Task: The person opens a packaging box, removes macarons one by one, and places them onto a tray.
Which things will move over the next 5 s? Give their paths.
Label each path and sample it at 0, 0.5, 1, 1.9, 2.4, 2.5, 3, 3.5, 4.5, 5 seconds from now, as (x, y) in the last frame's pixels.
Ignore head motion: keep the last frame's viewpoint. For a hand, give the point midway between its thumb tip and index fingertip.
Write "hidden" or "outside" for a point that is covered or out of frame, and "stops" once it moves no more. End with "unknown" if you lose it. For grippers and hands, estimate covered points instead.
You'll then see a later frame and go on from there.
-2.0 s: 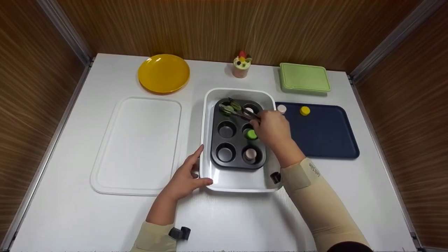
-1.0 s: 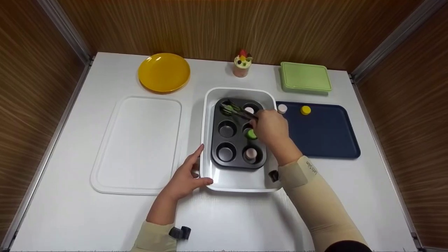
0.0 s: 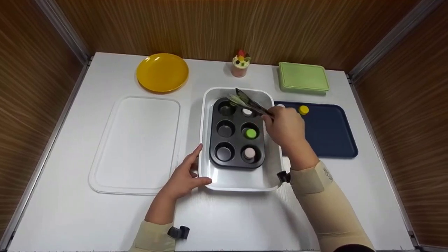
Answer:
metal tongs: (255, 107) (272, 104) (310, 99) (344, 108) (346, 114) (345, 115) (344, 118) (342, 120) (334, 118) (328, 118)
green macaron: (238, 99) (254, 92) (292, 84) (329, 94) (333, 103) (333, 105) (332, 109) (329, 110) stops
right hand: (269, 113) (287, 111) (322, 107) (357, 116) (358, 122) (356, 123) (354, 125) (353, 127) (346, 125) (341, 128)

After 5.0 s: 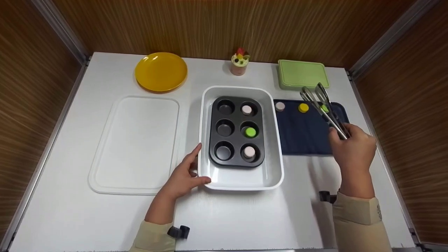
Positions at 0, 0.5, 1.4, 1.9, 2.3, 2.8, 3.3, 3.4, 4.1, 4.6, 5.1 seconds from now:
metal tongs: (328, 115) (317, 121) (285, 146) (277, 155) (275, 159) (275, 160) (275, 160) (275, 160) (274, 161) (275, 160) (279, 158)
right hand: (341, 125) (333, 133) (303, 155) (297, 164) (292, 167) (291, 168) (291, 169) (291, 169) (290, 169) (292, 168) (297, 166)

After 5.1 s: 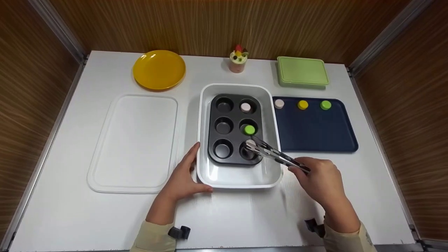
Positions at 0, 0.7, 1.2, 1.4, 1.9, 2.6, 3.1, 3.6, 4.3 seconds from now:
metal tongs: (278, 156) (290, 148) (308, 144) (314, 143) (319, 148) (314, 154) (312, 156) (313, 155) (314, 147)
pink macaron: (251, 144) (260, 133) (278, 125) (284, 123) (291, 129) (288, 139) stops
right hand: (296, 164) (307, 157) (324, 153) (330, 152) (333, 156) (327, 162) (325, 163) (327, 163) (329, 156)

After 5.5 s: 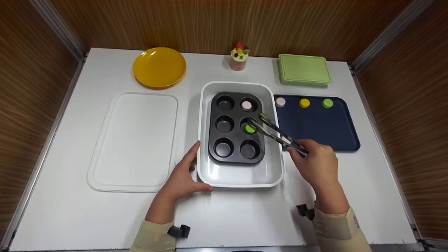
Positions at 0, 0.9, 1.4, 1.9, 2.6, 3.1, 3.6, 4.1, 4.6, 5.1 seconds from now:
metal tongs: (280, 136) (272, 135) (269, 134) (269, 134) (271, 132) (274, 132) (281, 132) (294, 132) (304, 134) (317, 137)
green macaron: (251, 128) (251, 128) (251, 127) (250, 126) (252, 122) (254, 120) (260, 118) (271, 117) (283, 118) (295, 119)
right hand: (297, 145) (288, 142) (284, 142) (283, 142) (285, 138) (289, 139) (297, 141) (309, 142) (320, 144) (332, 145)

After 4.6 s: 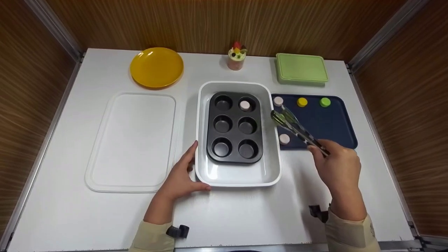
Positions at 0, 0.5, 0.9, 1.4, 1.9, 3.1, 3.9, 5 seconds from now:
metal tongs: (302, 133) (315, 135) (325, 137) (332, 147) (329, 151) (327, 143) (289, 119) (265, 112)
green macaron: (281, 117) (293, 118) (304, 121) (312, 132) (309, 137) stops
right hand: (317, 143) (330, 144) (339, 146) (345, 155) (342, 159) (342, 152) (305, 130) (279, 120)

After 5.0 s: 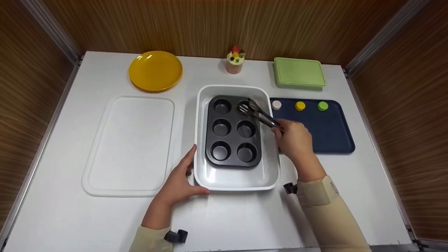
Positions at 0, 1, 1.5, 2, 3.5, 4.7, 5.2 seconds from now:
metal tongs: (263, 116) (262, 116) (261, 116) (266, 114) (310, 129) (348, 147) (356, 156)
pink macaron: (244, 109) (243, 108) (244, 108) (248, 103) (289, 109) (329, 126) (339, 135)
right hand: (278, 124) (275, 124) (275, 124) (281, 124) (325, 139) (364, 158) (372, 165)

